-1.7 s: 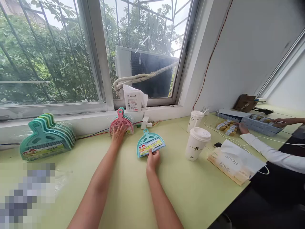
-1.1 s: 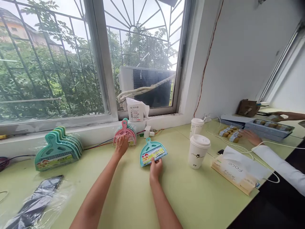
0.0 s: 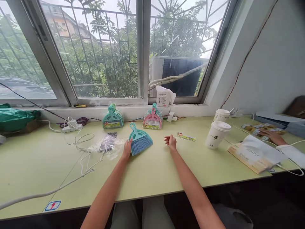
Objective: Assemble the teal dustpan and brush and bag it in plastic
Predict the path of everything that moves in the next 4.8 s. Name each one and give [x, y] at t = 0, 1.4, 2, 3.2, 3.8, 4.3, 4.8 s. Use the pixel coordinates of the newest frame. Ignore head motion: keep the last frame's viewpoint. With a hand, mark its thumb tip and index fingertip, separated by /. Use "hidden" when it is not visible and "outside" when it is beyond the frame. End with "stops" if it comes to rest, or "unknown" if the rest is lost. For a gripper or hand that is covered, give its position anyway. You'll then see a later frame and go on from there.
teal dustpan: [140, 140] [133, 136] stops
teal brush with blue bristles: [139, 139] [132, 135] stops
right hand: [172, 134]/[165, 138] [154, 127]/[153, 127] [153, 127]/[151, 127] [155, 123]/[153, 120] [155, 120]/[154, 116] [155, 120]/[154, 117] [156, 119]/[154, 113]

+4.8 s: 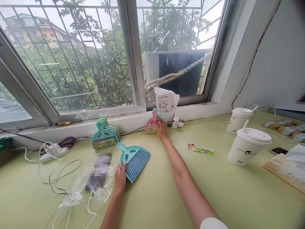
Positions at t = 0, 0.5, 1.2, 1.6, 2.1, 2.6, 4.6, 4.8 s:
teal dustpan: [134, 160] [134, 160] [139, 160] [148, 172] [146, 171] [135, 165] [161, 173] [161, 174]
teal brush with blue bristles: [133, 158] [133, 158] [137, 162] [149, 170] [151, 173] [169, 163] [159, 171] [159, 172]
left hand: [125, 161]/[127, 163] [125, 161]/[127, 163] [132, 162]/[134, 163] [143, 175]/[144, 167] [141, 176]/[143, 166] [125, 167]/[124, 165] [143, 179]/[149, 179] [145, 177]/[147, 169]
right hand: [158, 129]/[155, 122] [160, 130]/[157, 124] [136, 159]/[135, 153] [149, 165]/[153, 162] [152, 166]/[155, 165] [166, 157]/[168, 156] [155, 175]/[154, 172] [154, 173]/[154, 170]

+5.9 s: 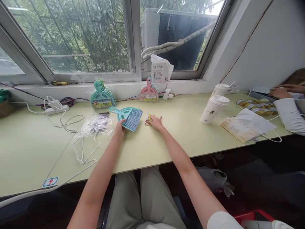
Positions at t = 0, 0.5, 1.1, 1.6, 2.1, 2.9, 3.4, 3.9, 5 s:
teal dustpan: [129, 118] [134, 117] [133, 117] [140, 115] [144, 115] [137, 119] [135, 116] [138, 112] [137, 111]
teal brush with blue bristles: [128, 116] [132, 115] [132, 116] [138, 114] [143, 113] [136, 118] [134, 114] [137, 111] [136, 109]
colorful paper label strip: [149, 120] [138, 119] [138, 119] [143, 116] [148, 115] [141, 119] [138, 118] [141, 115] [141, 115]
clear plastic bag: [97, 125] [97, 125] [97, 125] [98, 125] [124, 121] [113, 115] [114, 105] [118, 104] [130, 108]
left hand: [126, 119]/[125, 117] [132, 118]/[130, 116] [133, 121]/[131, 116] [120, 123]/[120, 119] [127, 122]/[127, 119] [117, 119]/[118, 118] [115, 112]/[99, 112] [122, 116]/[115, 107] [136, 119]/[137, 116]
right hand: [146, 121]/[147, 118] [133, 121]/[136, 113] [138, 119]/[139, 118] [144, 117]/[146, 115] [149, 116]/[150, 114] [142, 119]/[143, 117] [139, 118]/[141, 117] [142, 115]/[144, 115] [142, 115]/[143, 114]

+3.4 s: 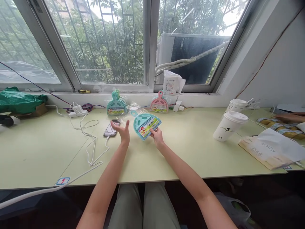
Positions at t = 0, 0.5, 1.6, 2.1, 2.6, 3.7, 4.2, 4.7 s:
teal dustpan: [146, 125] [149, 121] [149, 120] [147, 120] [147, 120] [148, 120] [150, 121] [152, 121]
teal brush with blue bristles: [145, 123] [148, 120] [148, 118] [146, 118] [146, 119] [147, 119] [149, 119] [151, 120]
clear plastic bag: [128, 113] [131, 112] [142, 117] [141, 118] [142, 119] [144, 119] [148, 120] [151, 122]
left hand: [128, 120]/[114, 119] [134, 124]/[129, 115] [146, 128]/[147, 125] [146, 127]/[143, 121] [147, 129]/[144, 121] [148, 131]/[144, 123] [149, 132]/[144, 123] [150, 133]/[145, 122]
right hand: [149, 128]/[151, 126] [152, 125]/[154, 124] [152, 125]/[154, 124] [152, 126]/[153, 124] [154, 124]/[155, 122] [151, 126]/[154, 124] [158, 123]/[157, 123] [161, 121]/[160, 123]

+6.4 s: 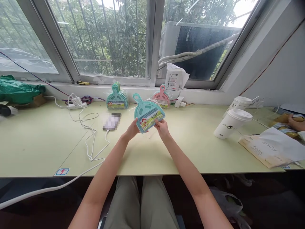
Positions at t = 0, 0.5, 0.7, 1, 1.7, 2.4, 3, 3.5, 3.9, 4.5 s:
teal dustpan: [149, 114] [149, 114] [148, 113] [149, 113] [149, 113] [149, 114] [149, 115] [147, 116] [141, 115] [146, 120]
teal brush with blue bristles: [148, 113] [148, 112] [147, 111] [148, 111] [148, 111] [148, 112] [148, 113] [146, 114] [140, 113] [146, 118]
colorful paper label strip: [151, 119] [150, 119] [150, 119] [150, 119] [151, 119] [151, 119] [150, 120] [148, 121] [143, 118] [148, 124]
clear plastic bag: [149, 116] [149, 115] [148, 115] [149, 115] [149, 115] [149, 116] [149, 117] [147, 118] [141, 117] [146, 120]
left hand: [138, 117]/[146, 117] [145, 124]/[145, 118] [144, 123]/[144, 118] [144, 123]/[144, 118] [144, 123]/[146, 119] [144, 124]/[145, 120] [145, 124]/[146, 120] [143, 124]/[143, 120] [138, 123]/[139, 119] [142, 127]/[145, 123]
right hand: [154, 119]/[155, 117] [155, 119]/[155, 117] [153, 120]/[155, 117] [153, 121]/[155, 117] [153, 121]/[155, 118] [153, 121]/[155, 118] [152, 121]/[155, 119] [152, 123]/[152, 123] [159, 124]/[155, 115] [157, 121]/[158, 122]

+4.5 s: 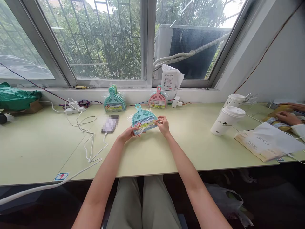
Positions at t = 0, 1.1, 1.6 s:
teal dustpan: [144, 121] [147, 116] [143, 114]
teal brush with blue bristles: [143, 119] [147, 114] [143, 112]
clear plastic bag: [144, 122] [147, 117] [143, 115]
left hand: [140, 128]/[143, 124] [136, 122]/[137, 123] [131, 120]/[132, 119]

